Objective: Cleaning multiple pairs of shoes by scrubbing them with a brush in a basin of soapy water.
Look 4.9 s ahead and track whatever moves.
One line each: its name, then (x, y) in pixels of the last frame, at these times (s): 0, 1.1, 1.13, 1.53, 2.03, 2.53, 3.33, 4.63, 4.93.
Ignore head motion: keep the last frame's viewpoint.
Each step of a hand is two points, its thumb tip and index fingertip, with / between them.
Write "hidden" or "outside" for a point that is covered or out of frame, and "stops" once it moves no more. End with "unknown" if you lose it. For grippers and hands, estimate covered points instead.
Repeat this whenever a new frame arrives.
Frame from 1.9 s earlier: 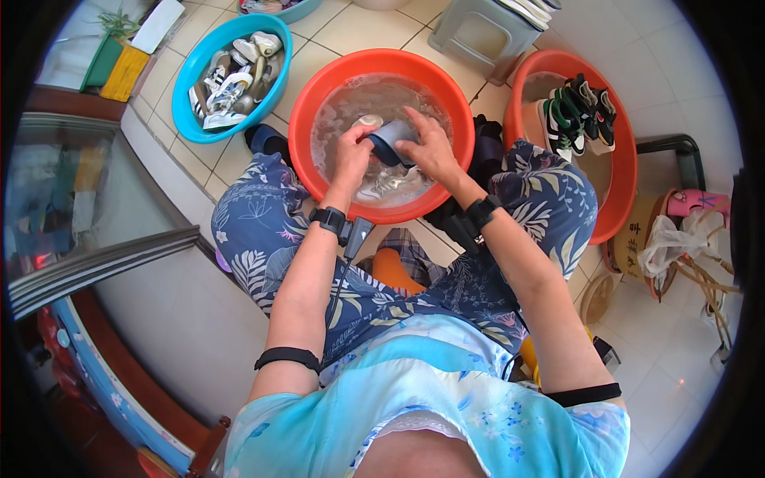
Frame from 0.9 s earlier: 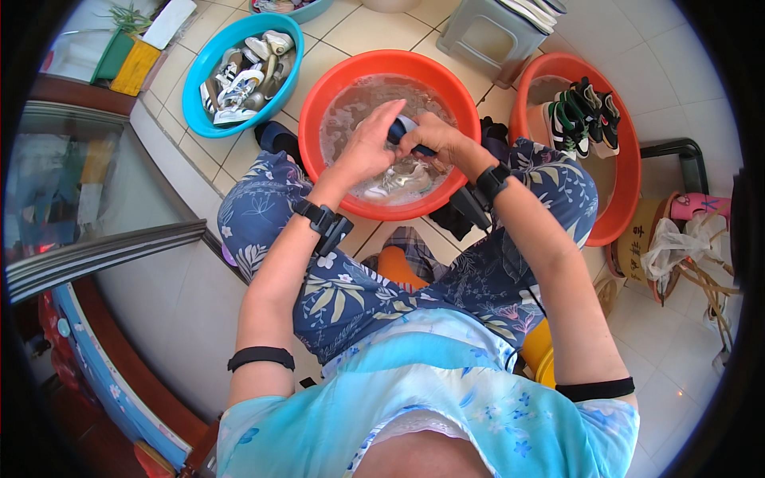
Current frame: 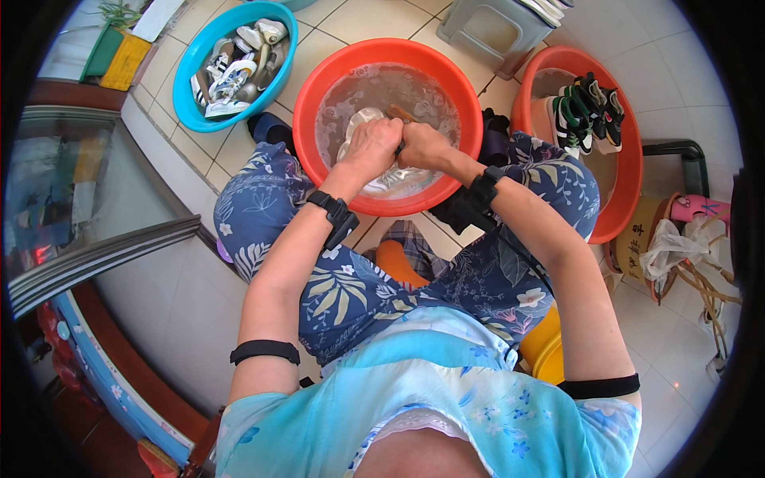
left hand: (392, 145)/(393, 135) (400, 143)/(403, 137) (401, 142)/(404, 136) (388, 147)/(391, 130) (405, 138)/(430, 106) (391, 138)/(392, 134) (401, 153)/(402, 149) (398, 174)/(402, 164) (399, 178)/(404, 161)
right hand: (405, 159)/(406, 149) (406, 134)/(408, 133) (406, 133)/(408, 132) (404, 148)/(410, 138) (404, 168)/(421, 149) (396, 164)/(400, 155) (401, 147)/(405, 143) stops

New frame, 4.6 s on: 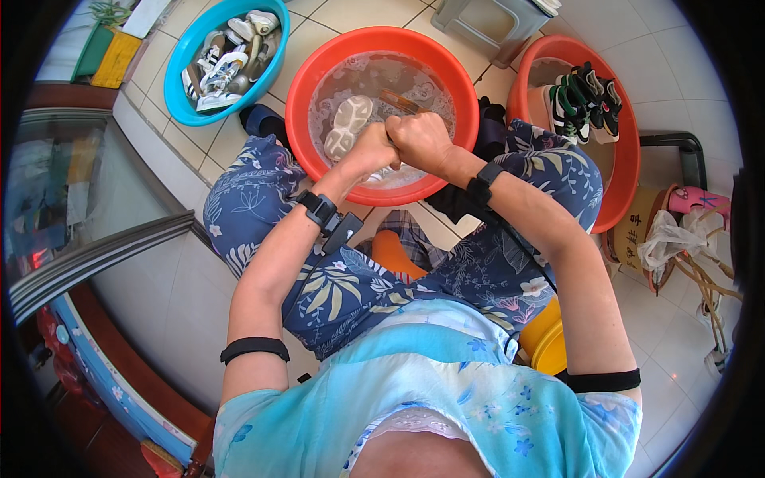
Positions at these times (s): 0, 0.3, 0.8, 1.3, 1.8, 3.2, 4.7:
blue and grey insoles: hidden hidden (399, 117) (397, 108) (392, 105) (405, 90) (392, 105)
left hand: (395, 164)/(399, 154) (396, 168)/(401, 151) (397, 140)/(390, 101) (373, 104)/(374, 93) (404, 123)/(388, 87) (360, 88)/(356, 86) (396, 123)/(395, 88)
right hand: (395, 142)/(401, 135) (396, 140)/(401, 134) (408, 144)/(418, 129) (421, 91)/(415, 105) (416, 85)/(408, 104) (457, 69)/(451, 72) (414, 82)/(406, 73)

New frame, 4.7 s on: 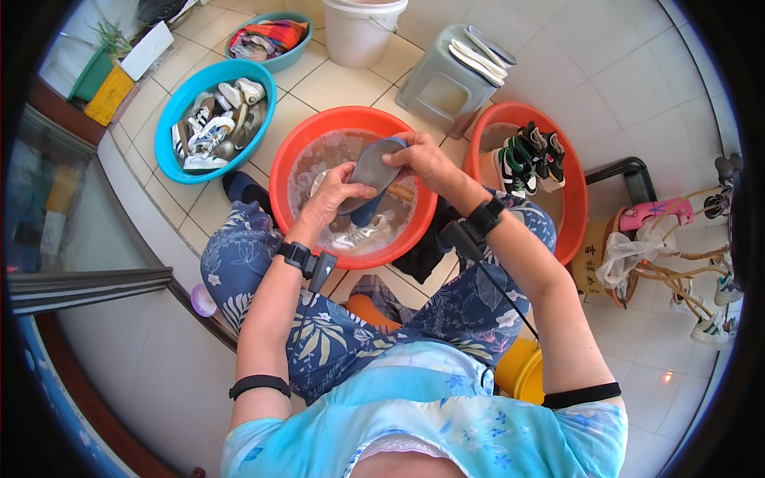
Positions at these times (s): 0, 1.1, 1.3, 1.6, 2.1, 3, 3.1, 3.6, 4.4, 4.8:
blue and grey insoles: (374, 176) (482, 40) (478, 57) stops
white sneaker with blue and yellow trim: (320, 185) (320, 185) (320, 185) (324, 192) (326, 194) (342, 196) (335, 189) (345, 185) (366, 178) (379, 169)
wooden scrub brush: (403, 192) (403, 192) (403, 192) (382, 175) (377, 188) (382, 182) (386, 188) hidden hidden hidden
left hand: (371, 192)/(369, 163) (349, 213)/(350, 210) (336, 218)/(336, 214) (326, 218)/(315, 207) (330, 227)/(305, 204) (345, 218)/(327, 202) (342, 215)/(321, 192) (342, 218)/(330, 194) (359, 208)/(348, 171) (356, 172)/(350, 165)
right hand: (387, 157)/(380, 150) (507, 58)/(506, 63) (479, 85)/(479, 91) (393, 180)/(398, 174) (393, 206)/(394, 197) (389, 199)/(396, 196) (392, 206)/(399, 199) (392, 221)/(399, 209) (354, 166)/(355, 180) (377, 177)/(376, 167)

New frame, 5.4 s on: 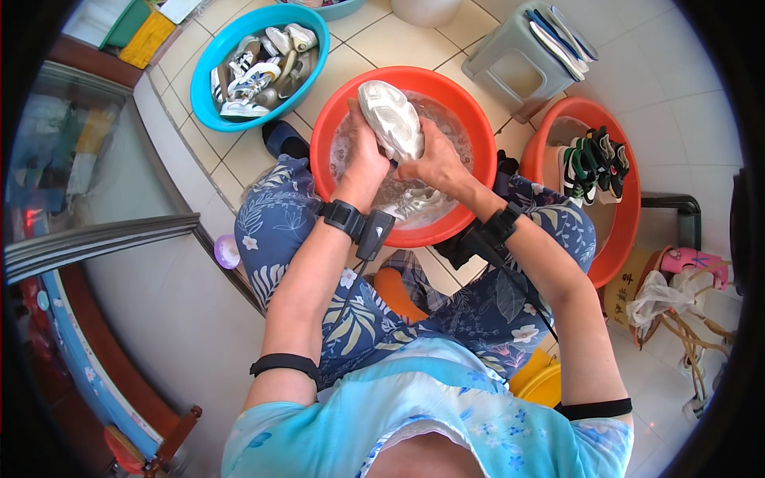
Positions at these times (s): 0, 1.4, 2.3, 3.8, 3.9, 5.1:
white sneaker with blue and yellow trim: (391, 121) (384, 128) (420, 122) (432, 107) (430, 108) (405, 137)
left hand: (346, 97)/(384, 94) (370, 104)/(381, 107) (394, 111)/(404, 115) (398, 108)/(411, 127) (396, 106)/(413, 129) (386, 124)/(397, 126)
right hand: (401, 172)/(417, 124) (399, 173)/(415, 147) (408, 119)/(408, 128) (436, 137)/(430, 108) (435, 139)/(429, 109) (426, 159)/(426, 103)

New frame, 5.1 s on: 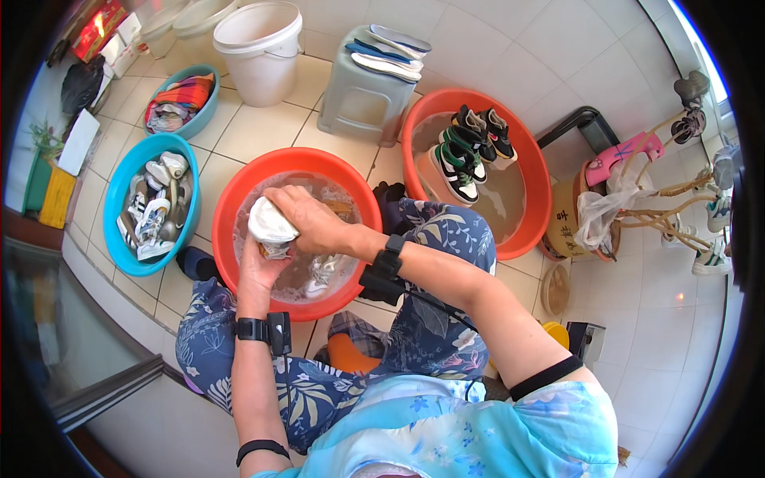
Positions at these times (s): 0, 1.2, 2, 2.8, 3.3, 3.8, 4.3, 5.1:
white sneaker with blue and yellow trim: (273, 226) (265, 247) (255, 238) (283, 226) (288, 230) (289, 229) (285, 220) (281, 219)
left hand: (257, 221)/(268, 217) (268, 249)/(255, 233) (252, 231)/(256, 219) (253, 223)/(269, 222) (258, 227)/(274, 222) (260, 226)/(276, 222) (251, 217)/(266, 217) (268, 226)/(267, 230)
right hand: (295, 237)/(269, 193) (272, 267)/(248, 233) (274, 257)/(258, 216) (264, 218)/(282, 228) (269, 221)/(287, 230) (272, 221)/(289, 231) (273, 224)/(287, 220) (283, 242)/(297, 206)

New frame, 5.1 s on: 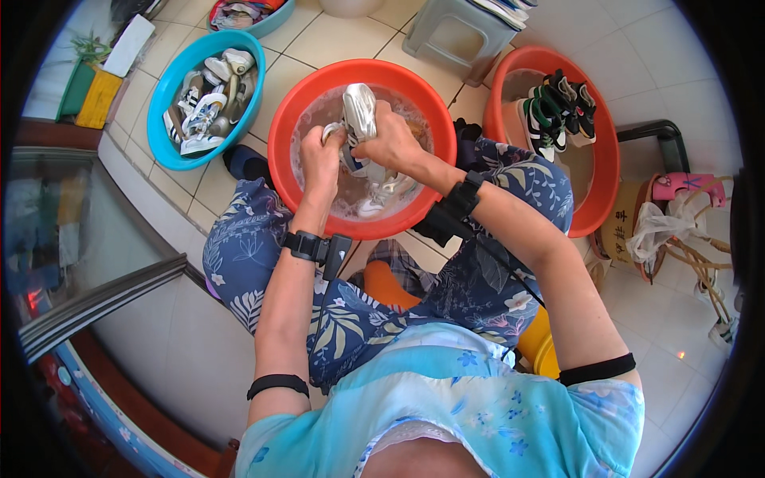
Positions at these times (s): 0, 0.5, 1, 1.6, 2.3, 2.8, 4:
white sneaker with blue and yellow trim: (357, 125) (395, 118) (575, 87) (600, 117) (595, 142) (603, 128) (372, 154)
left hand: (340, 131)/(338, 134) (371, 106)/(369, 104) (382, 139)/(382, 133) (341, 201)/(343, 198) (363, 210)/(365, 211) (392, 186)/(392, 180) (359, 165)/(352, 159)
right hand: (355, 150)/(377, 116) (421, 93)/(424, 97) (594, 110)/(587, 104) (596, 131)/(592, 128) (596, 160)/(594, 157) (607, 154)/(606, 146) (583, 133)/(582, 138)

